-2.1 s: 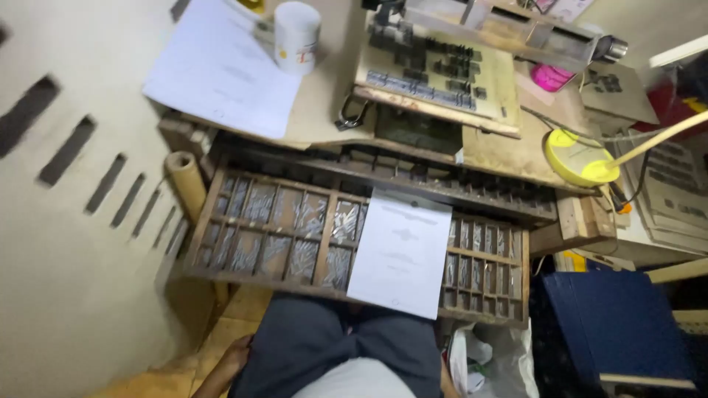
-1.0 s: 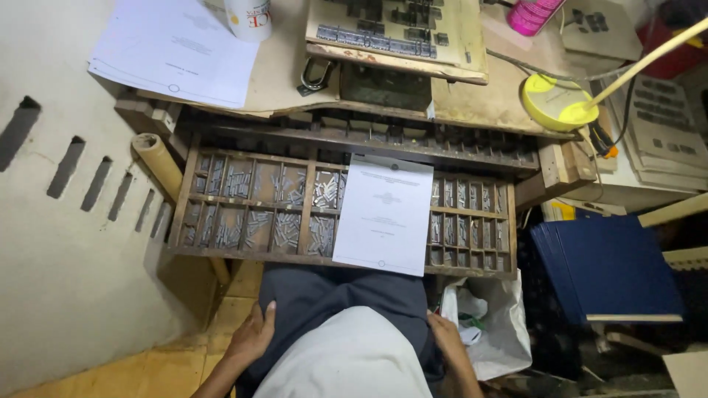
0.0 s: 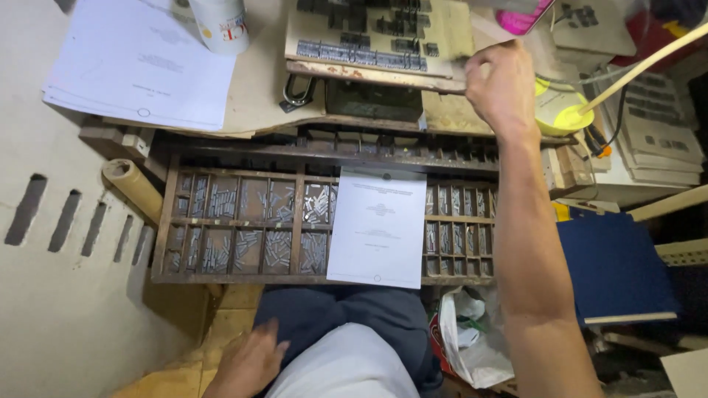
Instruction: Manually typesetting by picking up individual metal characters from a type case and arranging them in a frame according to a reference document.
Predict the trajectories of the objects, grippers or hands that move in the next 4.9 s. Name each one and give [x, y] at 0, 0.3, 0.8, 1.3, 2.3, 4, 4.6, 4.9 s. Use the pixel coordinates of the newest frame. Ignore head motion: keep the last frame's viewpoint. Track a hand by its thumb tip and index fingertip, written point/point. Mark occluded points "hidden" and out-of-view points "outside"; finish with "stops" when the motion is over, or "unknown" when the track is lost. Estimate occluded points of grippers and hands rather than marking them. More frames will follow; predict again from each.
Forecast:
clipped white reference document: [378, 228] [378, 228] [378, 228] [378, 228] [378, 228] [378, 228] [377, 221] [399, 229]
small metal type piece: [465, 63] [420, 232] [389, 260] [378, 245] [377, 254] hidden hidden hidden
left hand: [290, 340]/[277, 327] [356, 284]/[361, 273] [381, 257]/[388, 245] [371, 235]/[377, 233] [368, 253]/[378, 244] unknown
right hand: [478, 68]/[463, 77] [426, 234]/[420, 229] [400, 262]/[400, 252] [386, 249]/[383, 242] [379, 258]/[378, 254] [508, 236]/[503, 238] [414, 264]/[424, 252] [442, 260]/[436, 261]

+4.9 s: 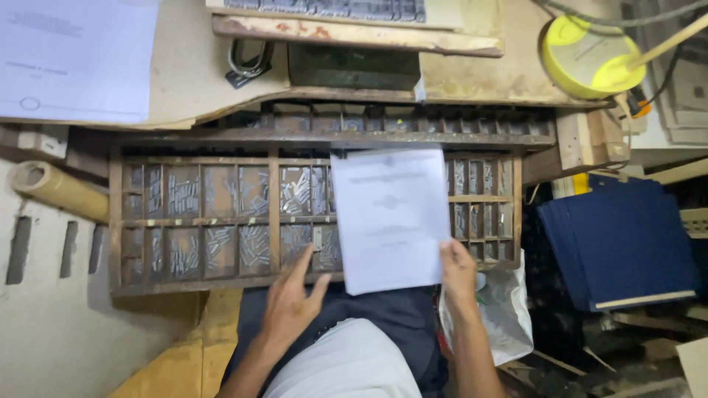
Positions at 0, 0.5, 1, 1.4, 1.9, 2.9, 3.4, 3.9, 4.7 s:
clipped white reference document: [393, 219] [469, 213] [463, 236] [463, 236] [463, 236] hidden hidden hidden hidden
dark wooden type case: [332, 128] [332, 128] [332, 128] [332, 128] [332, 128] hidden hidden [329, 212] [329, 212]
cardboard sheet with rows of metal type: [337, 9] [337, 9] [337, 9] [337, 9] [337, 9] [337, 9] [337, 9] [337, 9] outside
left hand: [324, 275]/[311, 243] [252, 292]/[255, 289] [204, 274]/[204, 290] [205, 296]/[224, 303] [204, 182]/[186, 175] unknown
right hand: [443, 243]/[437, 243] [523, 234]/[531, 226] [531, 236]/[522, 246] [525, 256]/[521, 257] [509, 139]/[495, 148] unknown

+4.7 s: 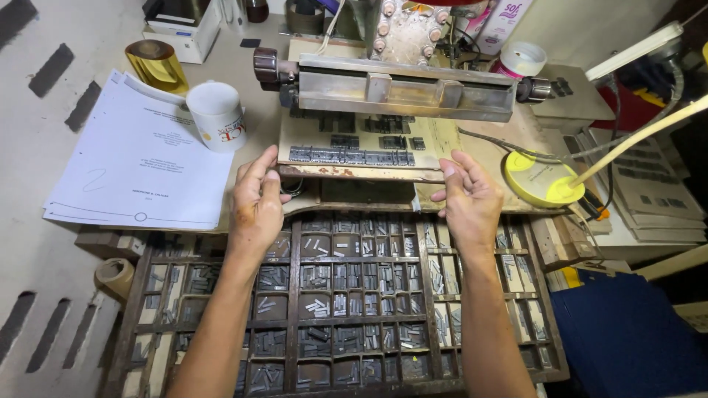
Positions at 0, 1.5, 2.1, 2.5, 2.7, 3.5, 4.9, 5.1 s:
cardboard sheet with rows of metal type: [360, 140] [369, 153] [339, 155] [339, 155] [339, 155] [340, 159] [365, 157] [370, 157]
left hand: [271, 174]/[274, 147] [284, 198]/[286, 166] [273, 169]/[286, 156] [306, 162]/[315, 164] [311, 160]/[318, 165] [315, 161]/[315, 172] [285, 165]/[297, 164] [283, 166]/[293, 162]
right hand: [450, 171]/[453, 156] [456, 182]/[466, 181] [480, 183]/[481, 171] [372, 165]/[360, 140] [349, 154]/[336, 136] [346, 149]/[333, 136] [320, 154]/[307, 138] [317, 154]/[304, 138]

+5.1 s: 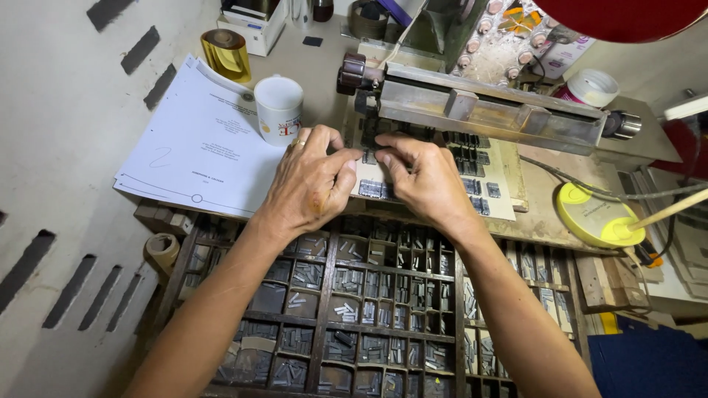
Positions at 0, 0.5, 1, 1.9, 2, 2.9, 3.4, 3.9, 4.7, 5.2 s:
left hand: [349, 167]/[356, 164] [343, 164]/[352, 161] [389, 170]/[390, 173] [378, 169]/[378, 175] [377, 168]/[376, 174] [373, 161]/[374, 166] [366, 162]/[373, 161] [432, 172]/[413, 181] [417, 171]/[399, 186] [409, 164]/[389, 182]
right hand: [384, 160]/[372, 142] [415, 162]/[402, 148] [449, 173]/[437, 163] [428, 167]/[407, 151] [427, 166]/[406, 149] [420, 168]/[397, 146] [415, 170]/[394, 150] [512, 174]/[499, 161] [485, 172]/[471, 160] [472, 170]/[455, 159]

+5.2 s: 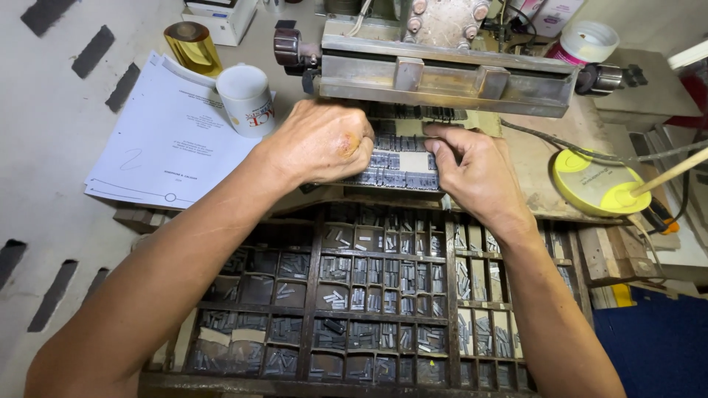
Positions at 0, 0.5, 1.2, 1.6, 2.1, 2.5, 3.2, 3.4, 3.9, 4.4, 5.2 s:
left hand: [365, 140]/[346, 162] [363, 139]/[348, 158] [348, 143]/[337, 164] [347, 148]/[332, 169] [299, 142]/[303, 160] [285, 140]/[280, 156] [294, 140]/[295, 157] [295, 141]/[302, 156] [288, 132]/[310, 118] [312, 147]/[342, 138] [345, 160]/[362, 154]
right hand: [433, 142]/[416, 132] [429, 142]/[412, 132] [433, 144]/[417, 134] [432, 144]/[416, 132] [406, 137]/[394, 132] [405, 139]/[386, 118] [401, 138]/[385, 119] [400, 136]/[383, 119] [489, 140]/[470, 132] [429, 145]/[409, 137] [453, 146]/[434, 129]

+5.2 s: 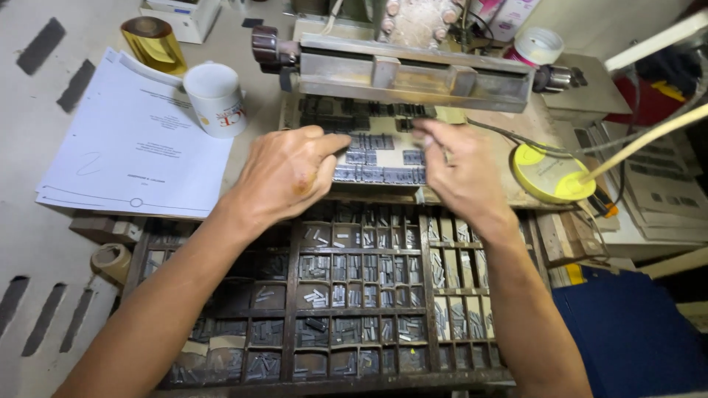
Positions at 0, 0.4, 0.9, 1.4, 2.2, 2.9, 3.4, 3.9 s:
left hand: [327, 159]/[342, 154] [277, 285]/[288, 256] [271, 333]/[276, 307] [272, 334]/[278, 309] [271, 333]/[276, 307] [271, 332]/[275, 306] [251, 341]/[259, 322] [113, 366]/[54, 395]
right hand: [429, 144]/[410, 128] [490, 222]/[486, 206] [453, 164]/[439, 150] [424, 153]/[399, 146] [435, 151]/[417, 147] [438, 154]/[414, 147] [493, 258]/[481, 239] [542, 388]/[524, 386]

